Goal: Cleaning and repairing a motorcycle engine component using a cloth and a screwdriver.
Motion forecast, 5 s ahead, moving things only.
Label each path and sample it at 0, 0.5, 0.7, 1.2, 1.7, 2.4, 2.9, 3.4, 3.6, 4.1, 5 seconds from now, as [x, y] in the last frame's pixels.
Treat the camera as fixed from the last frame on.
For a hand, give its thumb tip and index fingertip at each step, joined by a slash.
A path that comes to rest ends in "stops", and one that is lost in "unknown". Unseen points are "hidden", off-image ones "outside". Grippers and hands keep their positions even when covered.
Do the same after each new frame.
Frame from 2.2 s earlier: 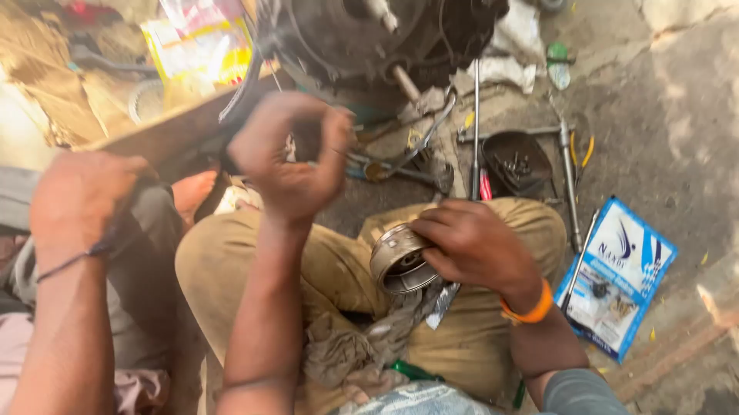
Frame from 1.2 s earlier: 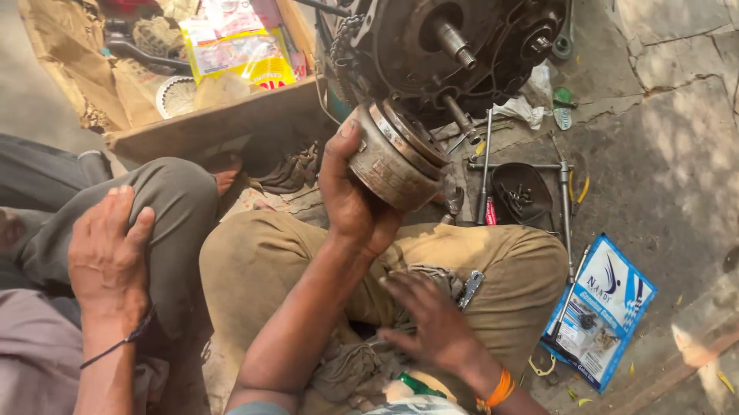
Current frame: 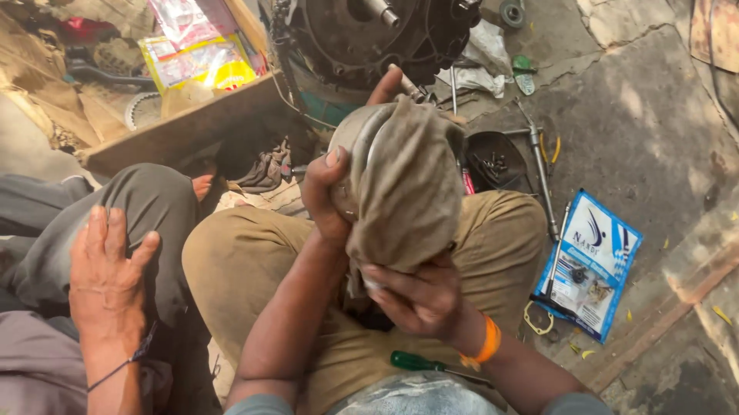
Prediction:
round metal flywheel rotor: [375, 161] [362, 169] [361, 166] [377, 191] [374, 185] [360, 172] [353, 174] [354, 176] [360, 170] [364, 156] [343, 159]
grey-brown cloth rag: [404, 190] [458, 220] [413, 202] [382, 251] [380, 247] [388, 227] [381, 235] [372, 233] [385, 223] [386, 218] [387, 210]
left hand: [338, 175]/[391, 87] [319, 169]/[368, 78] [329, 169]/[372, 81] [362, 219]/[392, 111] [357, 200]/[397, 120] [339, 189]/[383, 105] [316, 189]/[376, 96] [319, 186]/[367, 97] [302, 265]/[416, 137] [399, 229]/[505, 242] [302, 165]/[355, 75]
right hand: [385, 291]/[382, 266] [430, 248]/[450, 216] [412, 212]/[406, 200] [407, 307]/[415, 293] [410, 239]/[409, 233] [398, 210]/[398, 206] [463, 213]/[440, 201] [382, 257]/[396, 202] [395, 261]/[400, 209] [389, 242]/[398, 217] [440, 222]/[435, 211]

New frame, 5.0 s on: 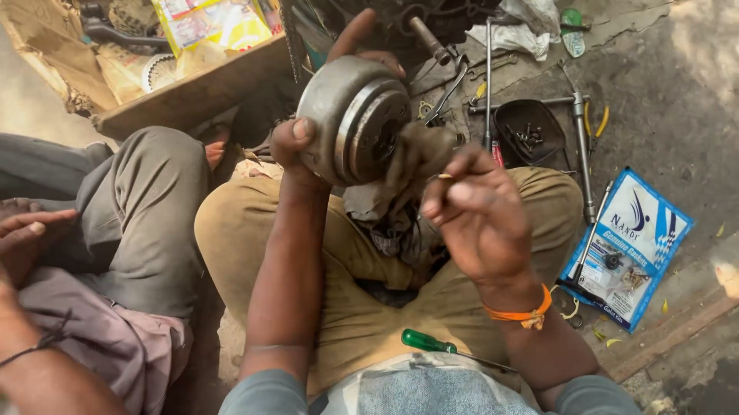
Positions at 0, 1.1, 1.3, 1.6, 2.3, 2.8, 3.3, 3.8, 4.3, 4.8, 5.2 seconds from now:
round metal flywheel rotor: [353, 121] [357, 133] [361, 131] [374, 146] [423, 180] [400, 128] [406, 137] [441, 147] [464, 172] [457, 257] [531, 297]
grey-brown cloth rag: [402, 179] [380, 185] [426, 197] [433, 200] [468, 111] [501, 147] [440, 150] [424, 201] [478, 230] [467, 307] [512, 351]
left hand: [307, 128]/[369, 22] [334, 147]/[360, 38] [313, 138]/[383, 35] [296, 132]/[409, 43] [360, 158]/[422, 101] [341, 146]/[402, 81] [384, 156]/[423, 79] [424, 165]/[454, 87] [451, 158]/[467, 116] [420, 241]/[454, 215] [510, 327]/[482, 223]
right hand: [462, 193]/[456, 180] [376, 217]/[387, 210] [509, 185]/[515, 173] [454, 224]/[473, 179] [436, 175]/[471, 138] [588, 112]/[588, 118] [384, 201]/[428, 133] [427, 205]/[453, 164] [471, 259]/[494, 210] [482, 326]/[472, 289] [540, 381]/[507, 337]

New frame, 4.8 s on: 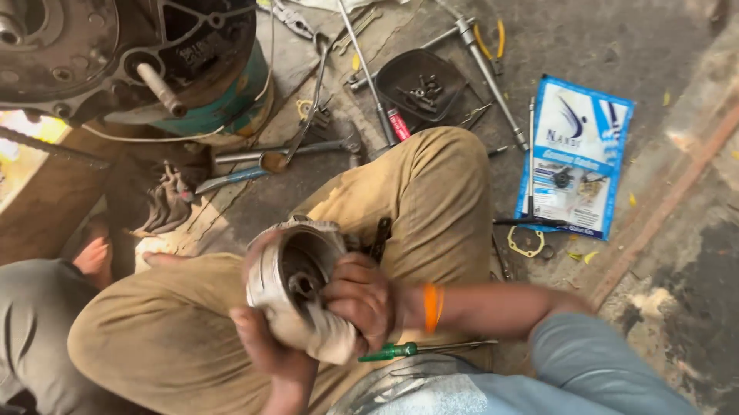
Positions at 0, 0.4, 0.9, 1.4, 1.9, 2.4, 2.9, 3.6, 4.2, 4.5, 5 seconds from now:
round metal flywheel rotor: [294, 285] [316, 320] [305, 308] [270, 263] [258, 266] [235, 276] [233, 273] [228, 269] [247, 254] [305, 261] [325, 264]
grey-brown cloth rag: [323, 329] [343, 372] [351, 325] [335, 252] [334, 241] [360, 240] [265, 269] [257, 284] [336, 252] stops
green-handled screwdriver: [410, 349] [410, 349] [410, 349] [410, 349] [410, 349] [410, 349] [410, 349] [410, 349] [410, 349] [390, 331] [500, 266]
left hand: [230, 298]/[281, 243] [275, 377]/[223, 278] [320, 339]/[249, 273] [194, 255]/[251, 224] [263, 283]/[255, 218] [146, 287]/[227, 221] [193, 282]/[223, 230] [212, 289]/[222, 232] [197, 267]/[236, 231] [250, 262]/[294, 237] [282, 262]/[312, 246]
right hand: [343, 340]/[329, 304] [369, 393]/[348, 351] [362, 302]/[339, 285] [364, 222]/[345, 214] [311, 300]/[303, 279] [407, 165]/[380, 160] [257, 273]/[222, 264] [290, 292]/[257, 238] [379, 275]/[375, 242] [390, 338]/[387, 316] [473, 276]/[470, 264]

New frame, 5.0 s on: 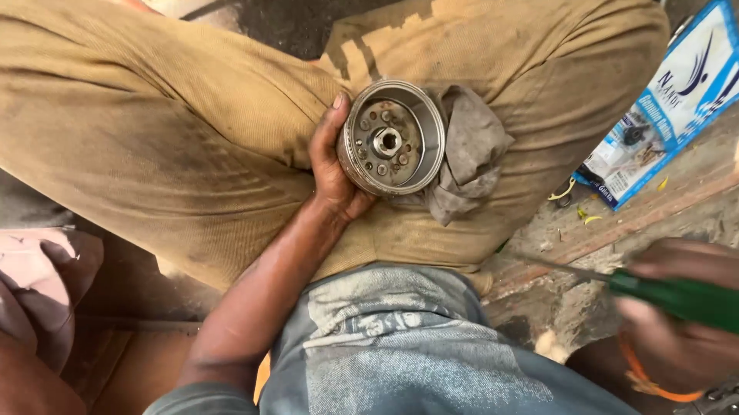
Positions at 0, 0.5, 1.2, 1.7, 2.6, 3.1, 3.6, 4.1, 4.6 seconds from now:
round metal flywheel rotor: [391, 138] [407, 149] [419, 144] [411, 128] stops
green-handled screwdriver: [624, 284] [666, 280] [519, 226] [497, 183] [489, 175] [495, 182] [495, 188] [491, 186] [496, 174]
left hand: [334, 99]/[384, 99] [366, 96]/[403, 101] [399, 122]/[397, 85] [405, 85]/[408, 71] [405, 59]/[408, 80] [387, 64]/[402, 80] [408, 64]/[405, 80] [423, 68]/[408, 73] [416, 79]/[410, 71]
right hand: [583, 275]/[599, 266] [686, 295]/[705, 274] [512, 240]/[517, 202] [499, 218]/[502, 186] [493, 205]/[495, 176] [494, 212]/[498, 182] [496, 212]/[496, 187] [499, 218]/[498, 190] [508, 205]/[501, 175]

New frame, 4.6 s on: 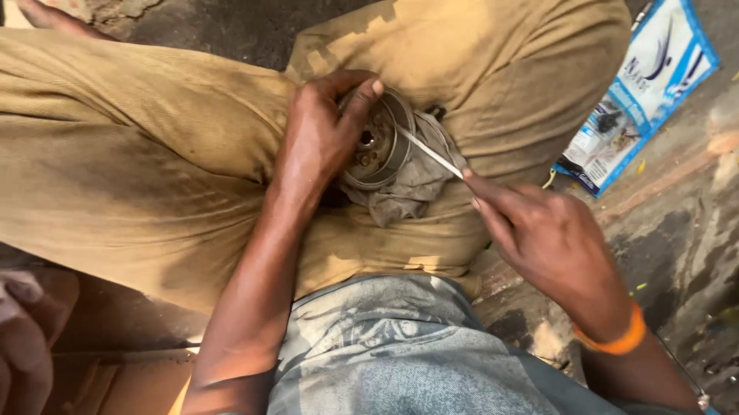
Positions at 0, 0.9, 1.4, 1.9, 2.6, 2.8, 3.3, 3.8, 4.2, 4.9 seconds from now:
green-handled screwdriver: [464, 176] [459, 188] [493, 132] [469, 166] [479, 161] [477, 161] [478, 148] [458, 192] [462, 183] [475, 155]
left hand: [376, 84]/[371, 74] [354, 53]/[368, 74] [355, 56]/[366, 71] [350, 53]/[360, 70] [347, 54]/[361, 70] [353, 59]/[364, 75] [356, 71]/[368, 75] stops
right hand: [479, 206]/[470, 176] [474, 224]/[467, 190] [522, 169]/[518, 123] [407, 128]/[407, 118] [404, 134]/[402, 124] [402, 135]/[398, 124] [404, 141]/[398, 135] [393, 148]/[386, 140] [392, 149]/[390, 142] [396, 139]/[391, 128]

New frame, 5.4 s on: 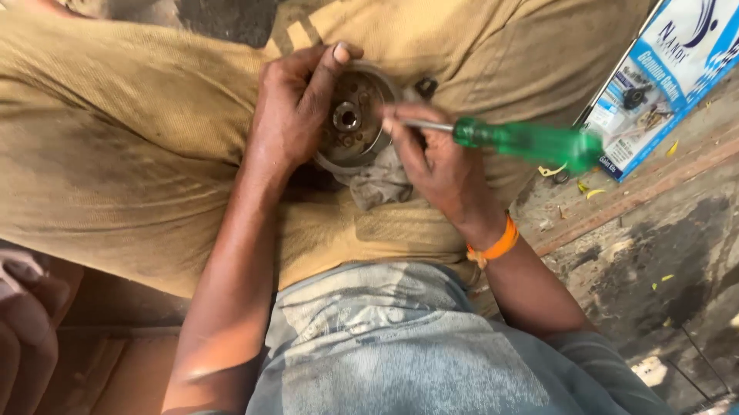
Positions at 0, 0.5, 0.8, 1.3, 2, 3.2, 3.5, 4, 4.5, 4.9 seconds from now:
round metal flywheel rotor: [353, 116] [351, 114] [351, 114] [355, 112] [359, 111] [359, 105] [358, 102] [356, 106] stops
green-handled screwdriver: [468, 131] [472, 127] [468, 133] [470, 155] [475, 158] [467, 173] [472, 172] [480, 144] [481, 117] [473, 100]
left hand: [343, 47]/[352, 53] [339, 44]/[351, 49] [339, 44]/[351, 50] [343, 44]/[353, 48] [346, 43]/[357, 45] [313, 51]/[330, 43] [314, 57]/[325, 40] [314, 58]/[326, 43] [346, 70]/[332, 49] [340, 67]/[336, 56]
right hand: [391, 117]/[388, 104] [385, 114]/[384, 102] [383, 115]/[383, 104] [380, 130]/[382, 118] [388, 126]/[388, 117] [380, 135]/[389, 126] [378, 132]/[382, 125] [376, 137]/[377, 130] [381, 125]/[383, 120] [374, 117]/[377, 116]

